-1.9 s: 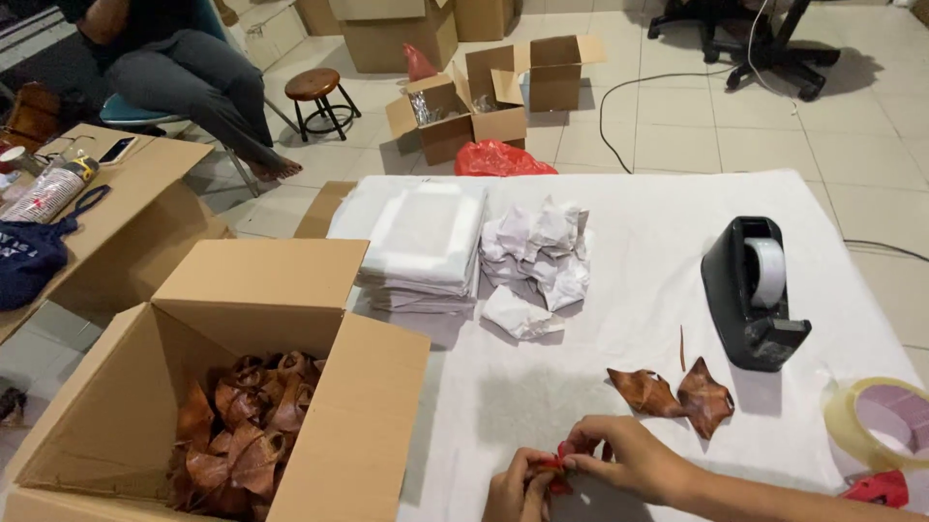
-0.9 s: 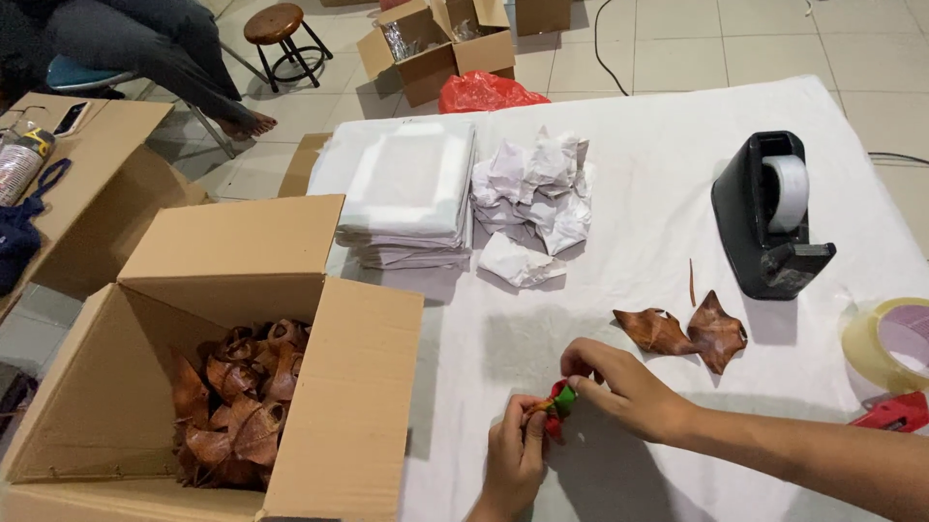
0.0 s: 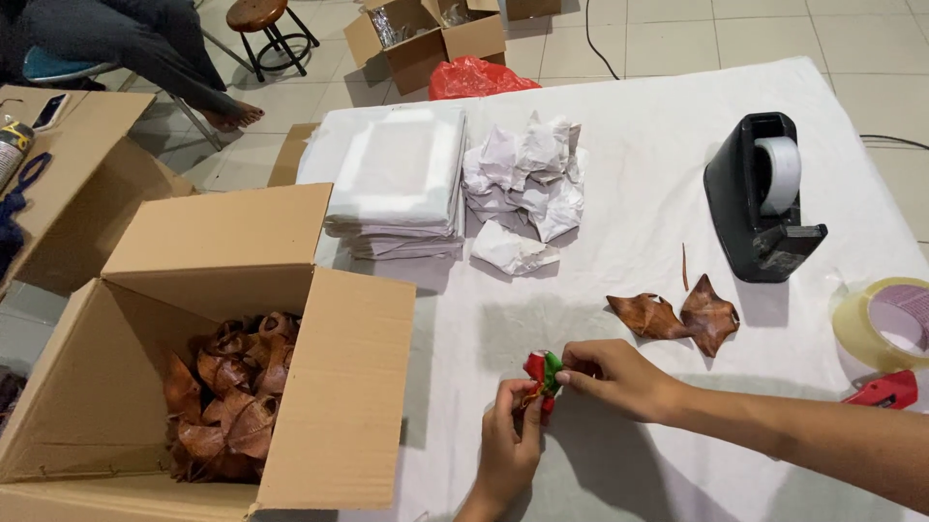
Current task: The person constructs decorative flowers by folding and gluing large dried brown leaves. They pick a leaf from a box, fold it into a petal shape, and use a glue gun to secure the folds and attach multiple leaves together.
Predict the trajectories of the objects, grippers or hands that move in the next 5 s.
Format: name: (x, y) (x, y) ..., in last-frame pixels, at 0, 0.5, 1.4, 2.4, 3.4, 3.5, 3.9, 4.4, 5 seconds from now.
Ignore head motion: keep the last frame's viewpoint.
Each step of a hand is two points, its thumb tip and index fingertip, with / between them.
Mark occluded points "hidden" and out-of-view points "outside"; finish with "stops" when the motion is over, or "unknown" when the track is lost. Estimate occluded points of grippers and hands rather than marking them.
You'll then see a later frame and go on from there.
small red and green folded sheet: (544, 378) (545, 377) (532, 378) (529, 386) (535, 385) (534, 385) (537, 386) (535, 385) (555, 397)
brown pointed leaf-shaped piece: (647, 316) (647, 316) (647, 316) (647, 316) (647, 316) (647, 316) (647, 316) (645, 303) (710, 310)
thin brown stick: hidden (568, 337) (557, 396) hidden hidden hidden (673, 239) (677, 251) (677, 251)
left hand: (539, 398)/(538, 392) (535, 395)/(534, 389) (534, 391)/(539, 391) (532, 397)/(536, 409) (537, 399)/(539, 414) (538, 400)/(541, 414) (538, 400)/(542, 414) (538, 399)/(540, 413) (555, 420)/(554, 410)
right hand: (558, 377)/(579, 384) (588, 329)/(592, 337) (564, 399)/(581, 408) (658, 265)/(684, 274) (671, 269)/(664, 264) (659, 278)/(656, 273) (659, 289)/(660, 286) (638, 329)/(637, 290) (593, 401)/(564, 359)

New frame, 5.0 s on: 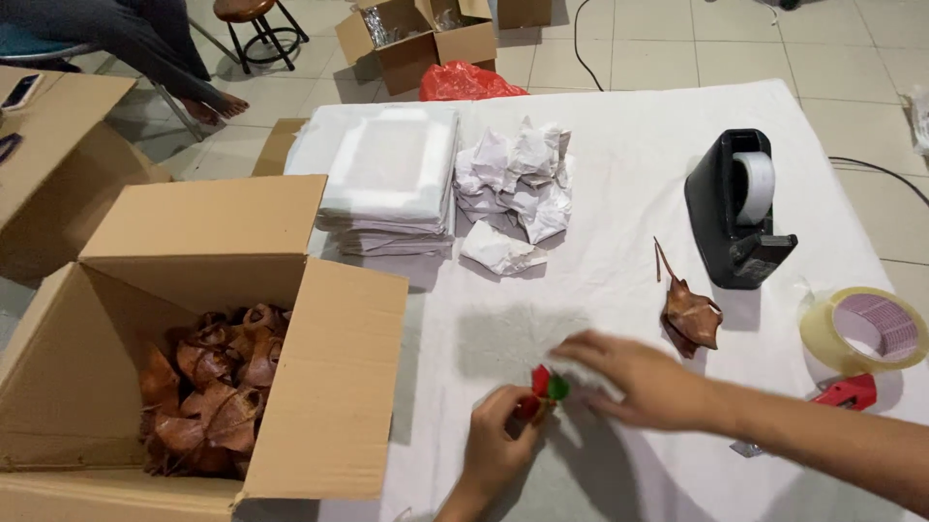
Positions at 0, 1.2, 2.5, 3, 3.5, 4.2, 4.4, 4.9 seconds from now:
small red and green folded sheet: (543, 391) hidden hidden hidden (584, 322) (563, 340) (557, 343) (554, 364)
glossy brown leaf-shaped piece: hidden hidden (231, 332) (123, 303) (500, 474) (546, 378) stops
left hand: (542, 414)/(542, 404) (442, 491)/(442, 490) (223, 342)/(222, 323) (123, 307)/(113, 294) (480, 512)/(474, 512) (561, 414)/(541, 420) (563, 412)/(552, 383) (542, 400)/(545, 379)
right hand: (580, 395)/(552, 354) (530, 348)/(516, 306) unknown

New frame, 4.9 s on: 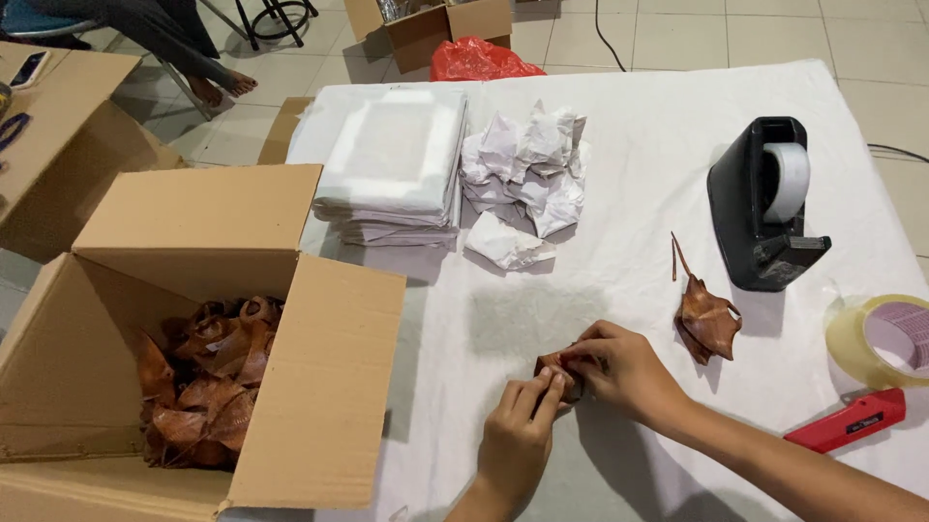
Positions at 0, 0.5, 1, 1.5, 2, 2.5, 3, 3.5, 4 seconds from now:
small red and green folded sheet: (568, 358) (555, 359) (585, 375) (545, 361) (577, 363) (574, 365) (575, 371) (578, 376) (547, 362)
left hand: (554, 396)/(558, 375) (551, 402)/(558, 379) (543, 394)/(558, 378) (537, 395)/(554, 379) (539, 399)/(554, 383) (536, 403)/(553, 385) (537, 396)/(554, 383) stops
right hand: (570, 363)/(561, 356) (554, 356)/(545, 352) (581, 377)/(567, 378) (552, 359)/(544, 354) (580, 364)/(571, 359) (581, 371)/(570, 367) (559, 352)/(569, 359) (585, 380)/(574, 380) (555, 363)/(548, 359)

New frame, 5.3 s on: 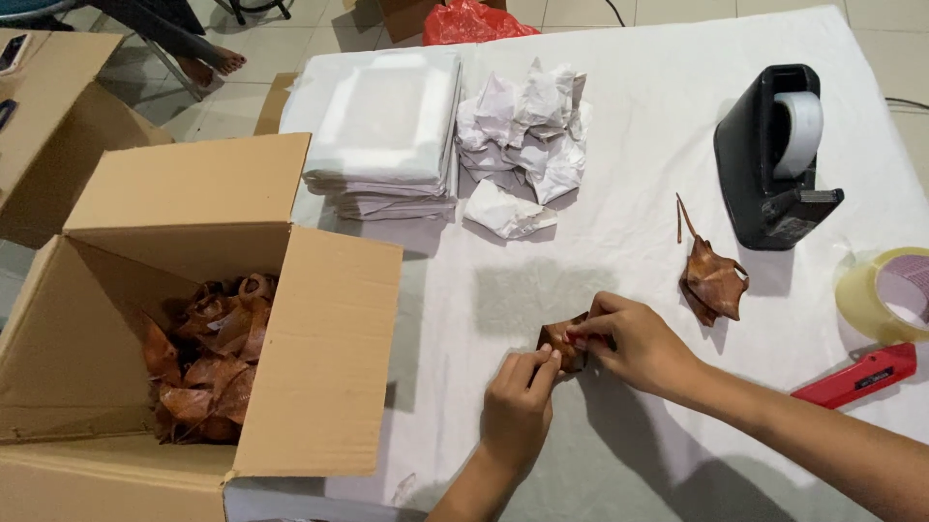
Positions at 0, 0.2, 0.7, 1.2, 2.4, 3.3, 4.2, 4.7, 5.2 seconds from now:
small red and green folded sheet: (575, 339) (571, 337) (561, 330) (551, 323) (565, 344) (579, 340) (567, 334) stops
right hand: (587, 342)/(568, 333) (580, 329)/(575, 331) (577, 324)/(597, 339) (555, 328)/(546, 319) (580, 347)/(568, 349) (588, 342)/(573, 337) (596, 344)/(596, 347) (565, 335)/(553, 331) (570, 342)/(569, 341)

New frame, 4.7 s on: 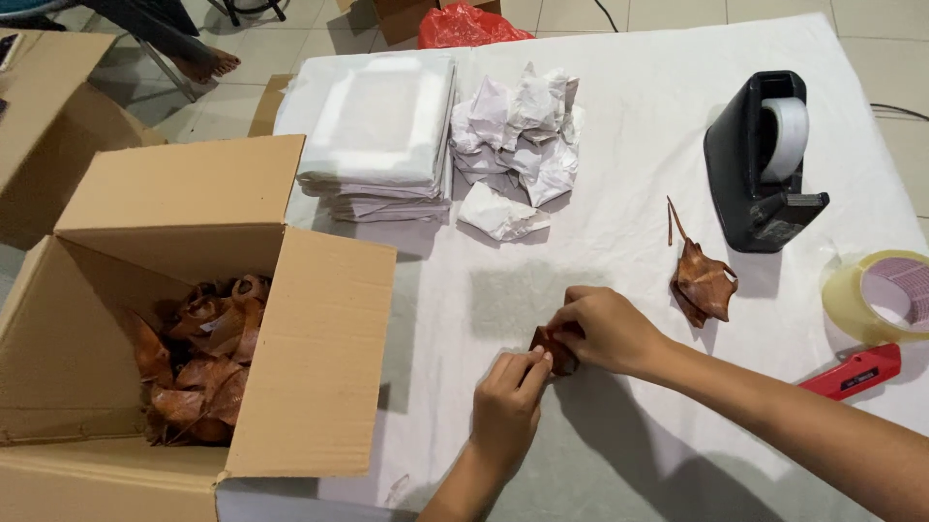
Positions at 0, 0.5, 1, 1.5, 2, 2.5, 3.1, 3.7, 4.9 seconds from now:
small red and green folded sheet: (553, 332) (554, 339) (559, 340) (563, 342) (568, 343) (570, 343) (572, 343) hidden (570, 347)
right hand: (558, 336)/(546, 332) (563, 343)/(561, 342) (550, 324)/(542, 320) (552, 331)/(547, 327) (581, 353)/(568, 350) (591, 335)/(582, 343) (581, 353)/(569, 346) (580, 329)/(584, 331) (578, 356)/(568, 354)

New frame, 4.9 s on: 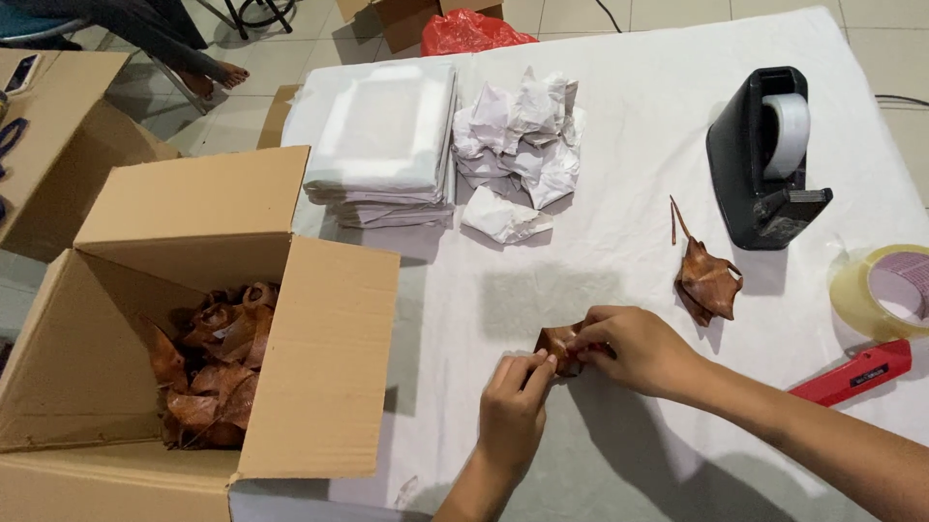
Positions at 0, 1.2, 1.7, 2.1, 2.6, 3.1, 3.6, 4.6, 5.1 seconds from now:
small red and green folded sheet: (576, 348) (562, 338) (559, 337) (565, 340) (572, 343) (579, 346) (574, 345) (565, 345) (547, 330)
left hand: (543, 370)/(553, 359) (545, 371)/(553, 363) (540, 368)/(553, 362) (540, 368)/(551, 366) (537, 370)/(552, 363) (526, 378)/(552, 360) (538, 375)/(552, 362) stops
right hand: (584, 358)/(574, 355) (567, 346)/(561, 343) (568, 339)/(555, 335) (598, 340)/(594, 350) (607, 327)/(595, 338) (587, 349)/(570, 343) (584, 331)/(592, 336) (573, 350)/(559, 345) (555, 335)/(545, 328)

